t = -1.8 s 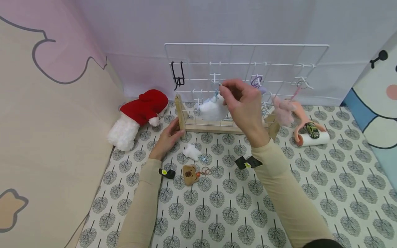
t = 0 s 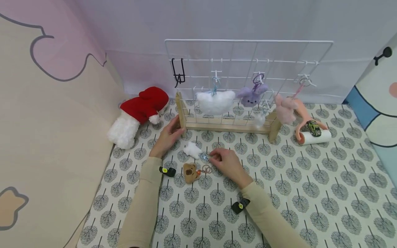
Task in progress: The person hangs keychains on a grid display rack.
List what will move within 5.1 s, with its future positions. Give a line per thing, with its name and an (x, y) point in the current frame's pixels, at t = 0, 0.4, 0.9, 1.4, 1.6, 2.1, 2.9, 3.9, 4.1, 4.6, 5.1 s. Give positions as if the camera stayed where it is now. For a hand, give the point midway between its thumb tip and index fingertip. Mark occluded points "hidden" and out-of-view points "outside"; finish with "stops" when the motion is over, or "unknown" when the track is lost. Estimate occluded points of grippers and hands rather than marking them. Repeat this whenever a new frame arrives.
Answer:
small white bear keychain: (193, 149) (193, 149) (193, 149) (194, 150) (194, 150) (188, 137) (175, 110) (180, 99) stops
right hand: (208, 158) (208, 160) (207, 162) (208, 163) (207, 159) (195, 135) (178, 96) (180, 103) (186, 119) (202, 152) (204, 165)

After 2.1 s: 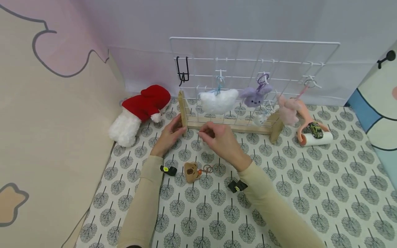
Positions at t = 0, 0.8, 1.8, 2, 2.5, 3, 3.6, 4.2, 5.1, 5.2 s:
small white bear keychain: (191, 137) (179, 109) (184, 97) stops
brown capybara keychain: (192, 172) (192, 172) (192, 172) (192, 172) (192, 172) (192, 172) (192, 172) (192, 172) (194, 141) (194, 137)
right hand: (198, 134) (182, 95) (183, 102) (189, 118) (203, 151) (206, 164) (206, 169) (208, 166) (200, 131) (200, 127)

